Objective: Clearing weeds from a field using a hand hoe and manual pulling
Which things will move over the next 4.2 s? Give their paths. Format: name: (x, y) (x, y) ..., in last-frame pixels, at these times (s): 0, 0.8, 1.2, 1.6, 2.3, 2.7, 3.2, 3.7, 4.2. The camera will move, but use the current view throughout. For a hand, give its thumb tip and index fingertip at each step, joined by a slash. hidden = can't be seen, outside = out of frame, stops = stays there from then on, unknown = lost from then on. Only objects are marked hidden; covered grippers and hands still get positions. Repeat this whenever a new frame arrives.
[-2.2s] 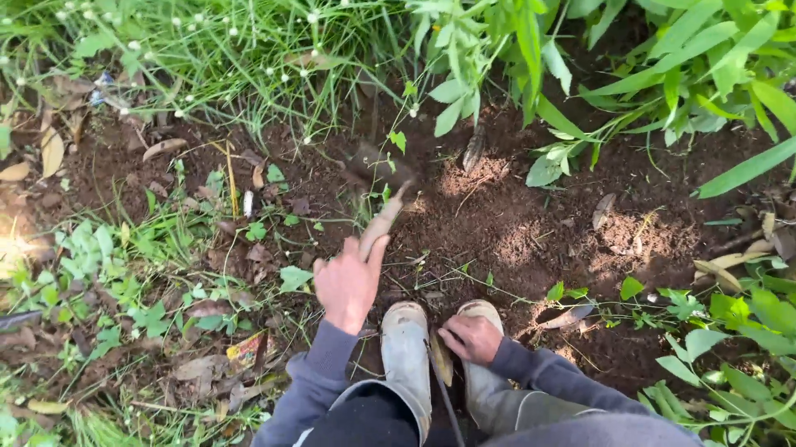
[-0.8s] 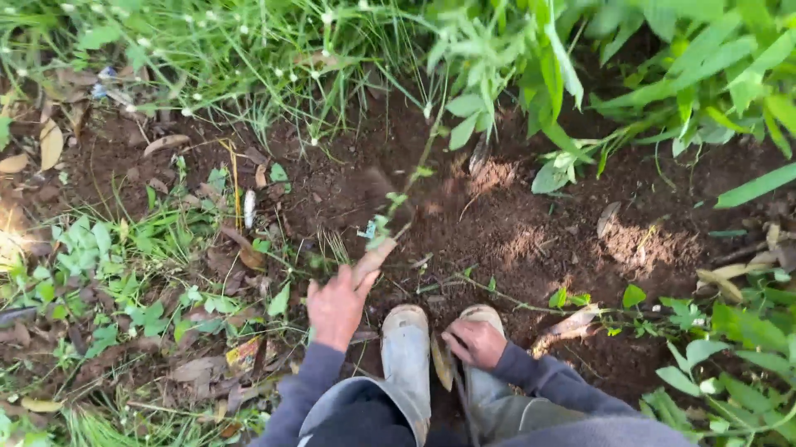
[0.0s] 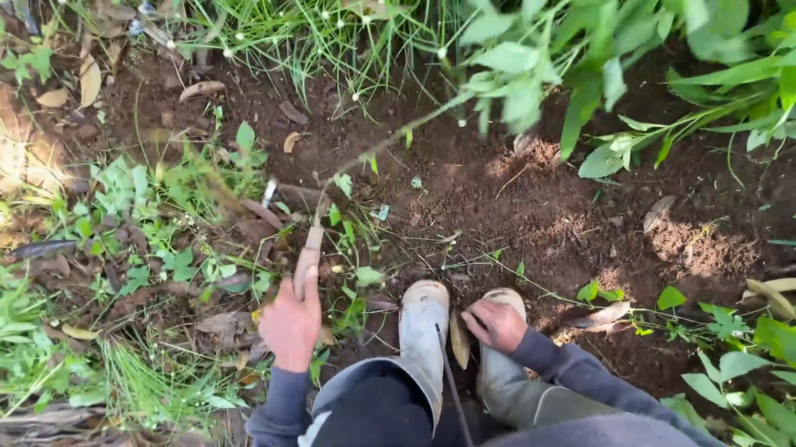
hand hoe with wooden handle: (315, 233) (343, 294) (516, 281) (366, 270) (523, 178) (402, 207) (404, 155) (290, 241) (351, 197)
thin vine with small leaves: (367, 155) (409, 188) (403, 159) (416, 169) (424, 126) (394, 140) (419, 123) (359, 174) (391, 142)
long trailing vine stem: (591, 300) (591, 300) (591, 300) (579, 288) (573, 260) stops
left hand: (322, 273)/(309, 295) (332, 329)/(303, 330) (481, 292)/(453, 275) (345, 297)/(322, 278) (483, 197)/(473, 180) (386, 241)/(361, 236) (410, 184)/(375, 186) (293, 294)/(301, 308) (338, 258)/(322, 278)
right hand: (464, 314)/(468, 315) (462, 314)/(468, 312) (459, 342)/(473, 340) (457, 330)/(470, 332) (461, 323)/(473, 329) (550, 172)/(559, 162) (552, 179)/(565, 161) (362, 199)/(378, 161) (346, 284)/(342, 264)

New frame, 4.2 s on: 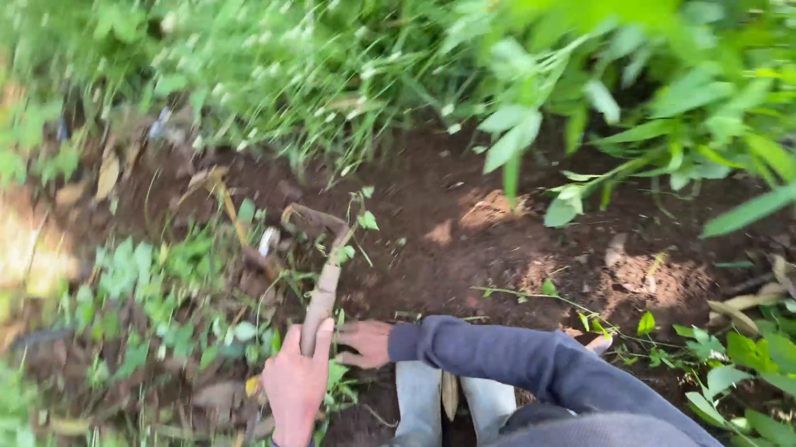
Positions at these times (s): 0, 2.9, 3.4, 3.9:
hand hoe with wooden handle: (331, 269) hidden hidden (356, 243)
thin vine with small leaves: (358, 217) (332, 230) stops
bunch of tall broad-leaved weeds: (665, 112) (665, 112) (698, 163) (722, 138)
right hand: (337, 356)/(331, 339) (576, 90)/(580, 101) (588, 199)/(585, 195) (630, 144)/(588, 127)

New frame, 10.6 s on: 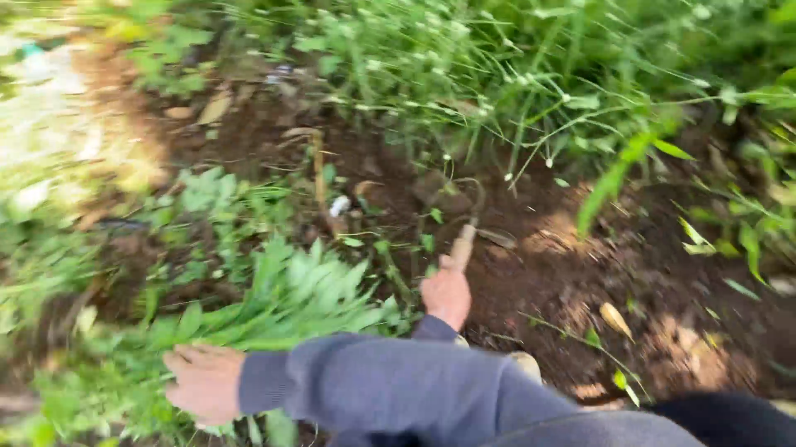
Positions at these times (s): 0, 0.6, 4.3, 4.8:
hand hoe with wooden handle: (466, 236) (610, 275) outside outside
left hand: (462, 282)/(464, 268) (591, 339)/(572, 328) unknown
right hand: (212, 368)/(181, 322) (588, 285)/(578, 296) outside outside

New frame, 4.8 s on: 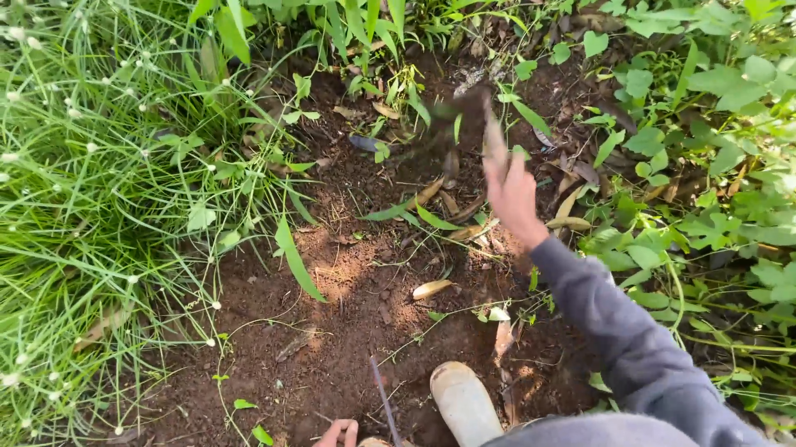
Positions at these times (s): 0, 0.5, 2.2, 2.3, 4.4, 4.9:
hand hoe with wooden handle: (493, 128) (490, 146) (434, 134) (436, 149) (447, 89) (474, 56)
right hand: (490, 161)/(496, 164) (485, 169)/(491, 171) (421, 167)/(440, 154) (420, 180)/(443, 154) (428, 118)/(446, 128) (460, 82)/(467, 73)

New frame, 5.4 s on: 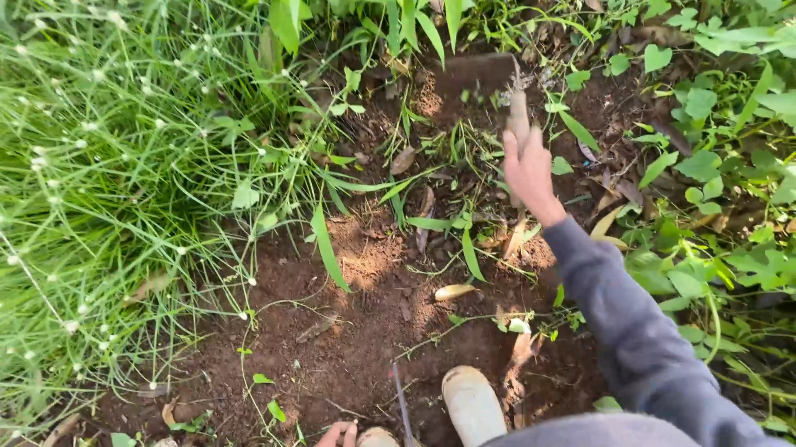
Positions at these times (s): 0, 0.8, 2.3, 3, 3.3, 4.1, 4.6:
hand hoe with wooden handle: (517, 99) (468, 98) (578, 185) (463, 134) (447, 202) (455, 153) (459, 127)
left hand: (354, 423)/(358, 428) (355, 436)/(357, 437) (351, 445)/(355, 445) (357, 442)/(360, 443) stops
right hand: (504, 133)/(509, 137) (461, 128)/(463, 131) (537, 190)/(543, 193) (464, 139)/(458, 160) (463, 221)/(454, 214) (453, 170)/(459, 184) (454, 153)/(457, 159)

